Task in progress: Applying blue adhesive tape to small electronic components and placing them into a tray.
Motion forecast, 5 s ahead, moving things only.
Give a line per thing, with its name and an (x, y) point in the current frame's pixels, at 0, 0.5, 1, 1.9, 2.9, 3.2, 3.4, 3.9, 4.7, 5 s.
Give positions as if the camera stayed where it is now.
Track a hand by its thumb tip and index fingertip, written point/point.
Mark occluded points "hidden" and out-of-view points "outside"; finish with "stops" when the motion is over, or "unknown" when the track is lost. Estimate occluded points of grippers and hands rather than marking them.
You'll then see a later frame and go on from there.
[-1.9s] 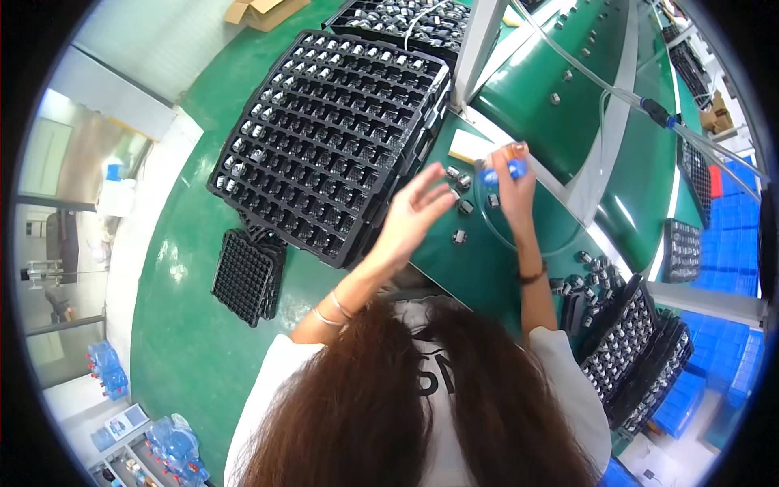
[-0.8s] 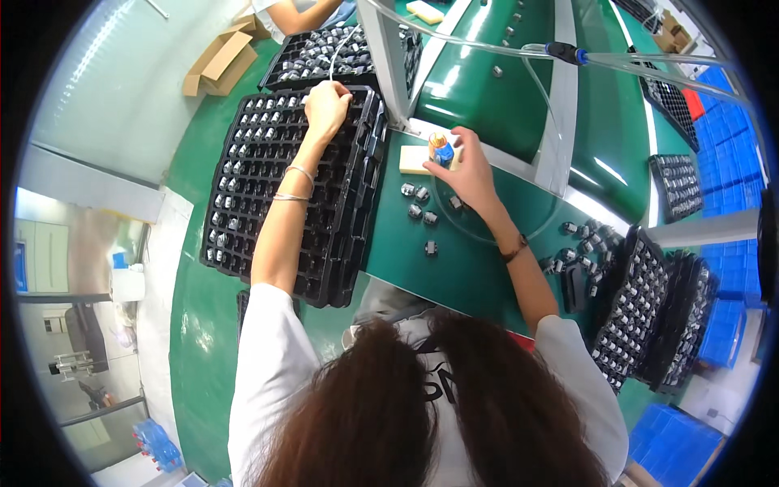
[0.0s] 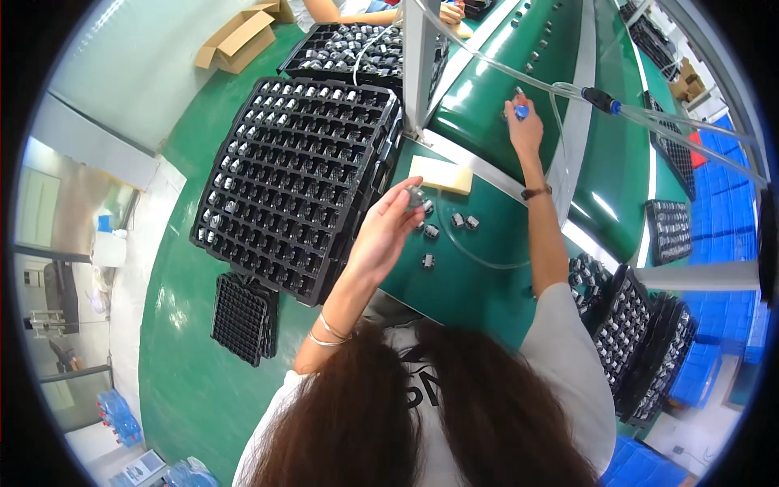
blue and orange plug tester: (521, 110) (473, 193) (458, 203) (453, 163) (479, 141) (518, 112) (523, 117) (459, 201) (462, 165) (457, 166)
small grey plug component: (415, 197) (433, 204) (421, 214) hidden hidden (518, 92) stops
small grey plug component: (337, 94) (337, 94) (337, 94) (338, 83) (415, 238) (415, 236) (422, 225) (433, 211) hidden hidden
left hand: (406, 194)/(419, 181) (432, 208)/(433, 193) (426, 218)/(427, 201) (349, 81)/(343, 81) (401, 233)/(419, 225) (399, 234)/(415, 227) (406, 223)/(420, 214) (426, 220)/(427, 201) (355, 171)/(356, 152) (335, 96)/(326, 86)
right hand: (507, 105)/(517, 105) (468, 182)/(454, 178) (455, 193)/(442, 190) (458, 201)/(482, 174) (461, 142)/(471, 131) (504, 109)/(515, 106) (509, 108)/(524, 105) (450, 194)/(441, 189) (445, 164)/(456, 158) (438, 174)/(460, 159)

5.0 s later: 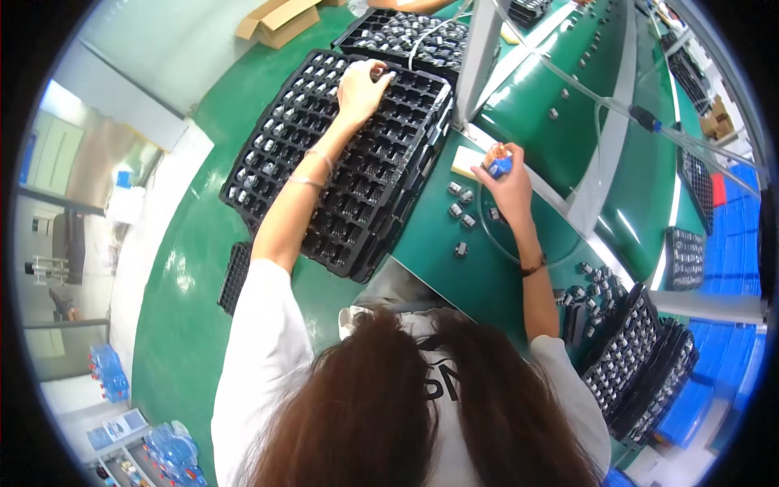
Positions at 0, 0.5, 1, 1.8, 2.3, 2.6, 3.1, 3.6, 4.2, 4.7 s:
blue and orange plug tester: (499, 162) (496, 161) (556, 117) (501, 196) (511, 166) (503, 159) (495, 160) (499, 164) stops
small grey plug component: (379, 73) (378, 59) (395, 175) (472, 202) (489, 170) hidden hidden hidden hidden hidden
small grey plug component: (382, 70) (382, 70) (382, 70) (382, 70) (382, 70) (368, 72) (393, 121) (430, 199) (443, 255) (443, 259)
left hand: (389, 77)/(381, 66) (394, 57)/(385, 58) (379, 174)/(397, 169) (468, 211)/(465, 186) (427, 154)/(419, 125) (380, 77)/(374, 69) (380, 58)/(372, 59) (417, 187)/(433, 190) (429, 246)/(446, 245) (429, 251)/(445, 249)
right hand: (480, 166)/(502, 155) (486, 176)/(518, 156) (543, 111)/(555, 109) (498, 182)/(484, 181) (504, 157)/(500, 160) (487, 157)/(495, 159) (494, 196)/(524, 180) (485, 165)/(499, 154) stops

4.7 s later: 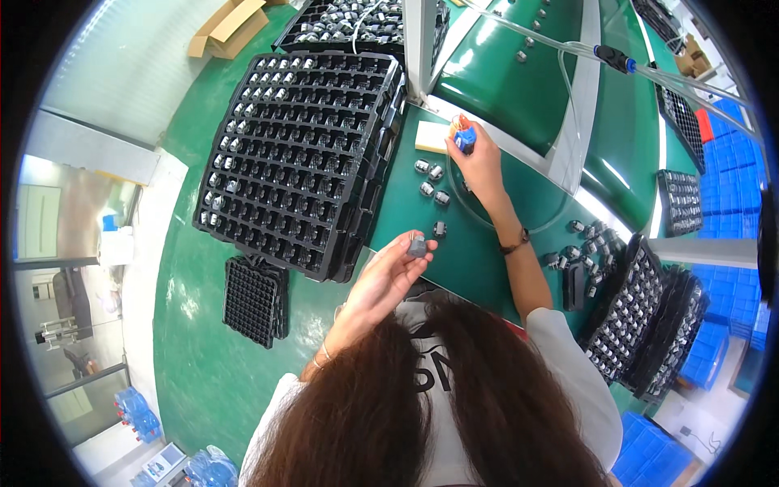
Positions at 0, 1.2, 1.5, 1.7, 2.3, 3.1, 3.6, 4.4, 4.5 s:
blue and orange plug tester: (464, 135) (457, 186) (481, 135) (469, 127) (465, 126) (462, 157) (466, 129) (464, 122) (465, 122)
small grey plug component: hidden (439, 221) (457, 150) hidden hidden hidden hidden hidden hidden
small grey plug component: (417, 246) (397, 228) (385, 225) (382, 228) (395, 232) (395, 223) (395, 229) (403, 232) (404, 232)
left hand: (402, 240)/(419, 234) (452, 236)/(430, 184) (429, 221)/(408, 190) (379, 219)/(384, 189) (394, 233)/(389, 214) (385, 227)/(391, 211) (385, 232)/(391, 217) unknown
right hand: (450, 139)/(462, 127) (456, 185)/(428, 177) (471, 134)/(467, 126) (453, 133)/(463, 114) (446, 130)/(462, 113) (447, 161)/(460, 151) (446, 142)/(466, 121) (447, 129)/(467, 121) (447, 129)/(468, 122)

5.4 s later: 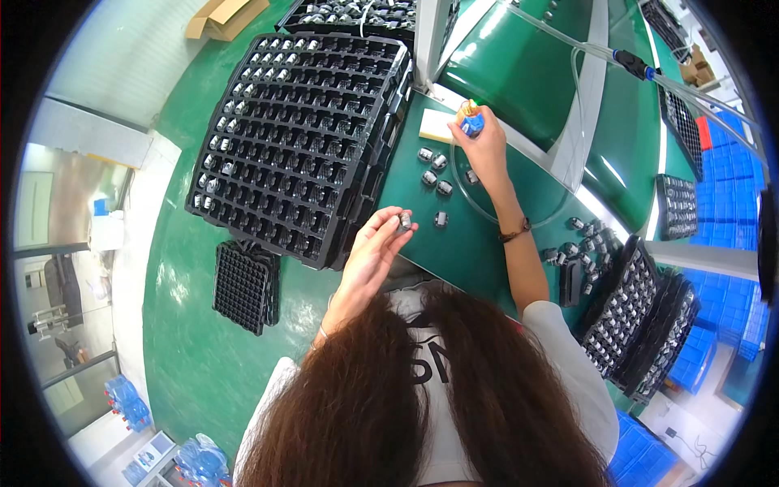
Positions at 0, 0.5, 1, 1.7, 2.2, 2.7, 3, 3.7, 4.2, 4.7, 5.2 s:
blue and orange plug tester: (471, 121) (472, 123) (472, 122) (471, 126) (472, 108) (539, 65) (527, 86) (471, 182) (476, 119) (466, 121) (493, 94)
small grey plug component: (404, 220) (403, 221) (404, 221) (405, 222) (409, 212) (413, 192) (431, 166) (437, 191) hidden hidden hidden
small grey plug component: (313, 45) (313, 45) (313, 45) (313, 45) (313, 45) (313, 45) (313, 45) (313, 45) (313, 45) (306, 36) (344, 108)
right hand: (450, 127)/(472, 117) (451, 131)/(474, 114) (455, 126)/(470, 120) (450, 144)/(481, 112) (452, 111)/(467, 101) (527, 61)/(540, 58) (525, 73)/(519, 74) (463, 172)/(457, 161) (457, 121)/(469, 118) (475, 167)/(505, 147) (473, 92)/(486, 88)

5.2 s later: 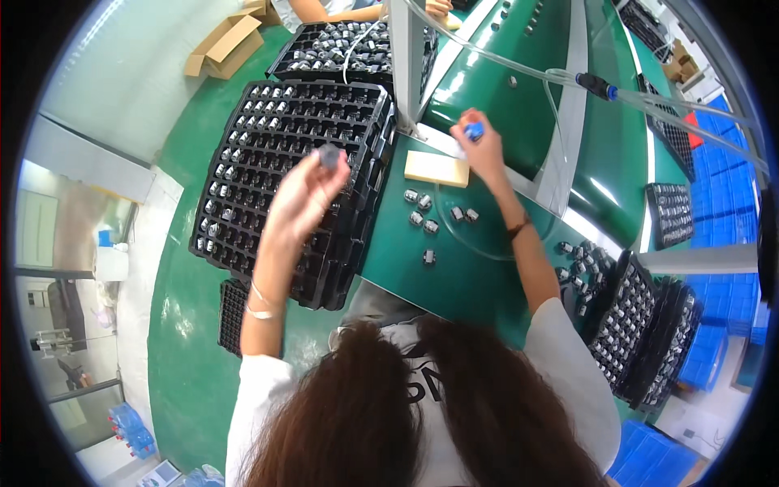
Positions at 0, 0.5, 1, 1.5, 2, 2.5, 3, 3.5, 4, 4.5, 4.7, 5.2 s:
blue and orange plug tester: (473, 128) (513, 97) (455, 202) (452, 228) (460, 156) (448, 156) (456, 156) (455, 152) (513, 95) (459, 184) (454, 197) (463, 174)
small grey plug component: hidden (513, 78) (498, 93) stops
small grey plug component: (329, 157) (393, 220) (423, 218) (419, 241) hidden hidden hidden hidden (509, 76) (485, 98) stops
small grey plug component: hidden hidden (281, 98) (281, 98) (281, 98) (275, 96) (345, 174) (410, 248) (404, 236) (417, 208) (421, 208) (436, 179)
left hand: (313, 151)/(331, 150) (378, 212)/(402, 205) (421, 226)/(421, 206) (421, 248)/(418, 224) (318, 156)/(318, 142) (286, 101)/(280, 103) (331, 168)/(345, 168) (399, 246)/(413, 237) (397, 239)/(410, 225) (418, 211)/(423, 196) (424, 215)/(425, 198) (399, 206)/(391, 179)
right hand: (455, 128)/(467, 122) (497, 95)/(511, 91) (450, 190)/(438, 188) (439, 223)/(431, 216) (441, 156)/(452, 147) (450, 196)/(479, 169) (434, 161)/(455, 146) (440, 158)/(451, 145) (500, 95)/(511, 90) (457, 173)/(446, 169) (451, 186)/(441, 179) (451, 168)/(451, 165)

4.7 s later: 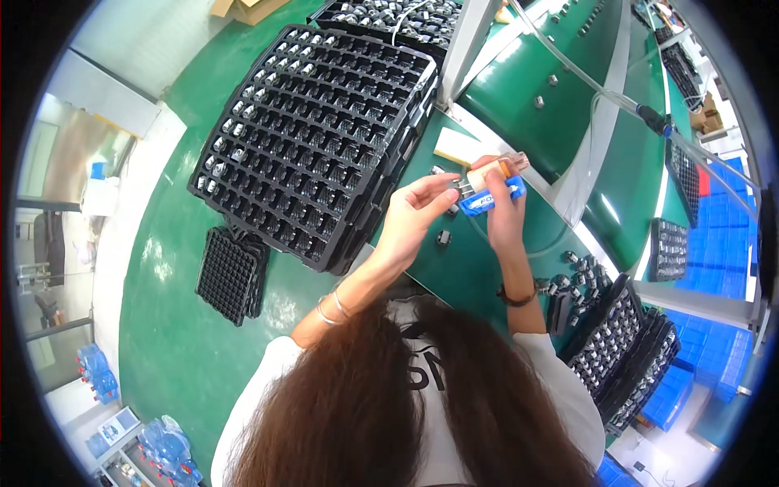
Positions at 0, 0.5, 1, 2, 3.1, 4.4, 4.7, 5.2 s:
blue and orange plug tester: (494, 184) (499, 163) (489, 148) (487, 146) (490, 142) (482, 149) (482, 149) (500, 144)
small grey plug component: (460, 186) (471, 162) hidden hidden hidden hidden hidden hidden
small grey plug component: hidden hidden (307, 60) (424, 222) (430, 241) hidden (269, 291) (416, 257)
left hand: (455, 194)/(457, 178) (431, 180)/(426, 151) (316, 70)/(310, 70) (409, 211)/(425, 211) (418, 223)/(431, 233) (319, 307)/(244, 84) (252, 340)/(149, 102) (415, 254)/(423, 232)
right hand: (490, 172)/(480, 163) (485, 154)/(484, 151) (466, 149)/(492, 136) (469, 147)/(486, 140) (472, 145)/(487, 140) (601, 274)/(610, 259) (471, 157)/(502, 135) (473, 153)/(486, 143)

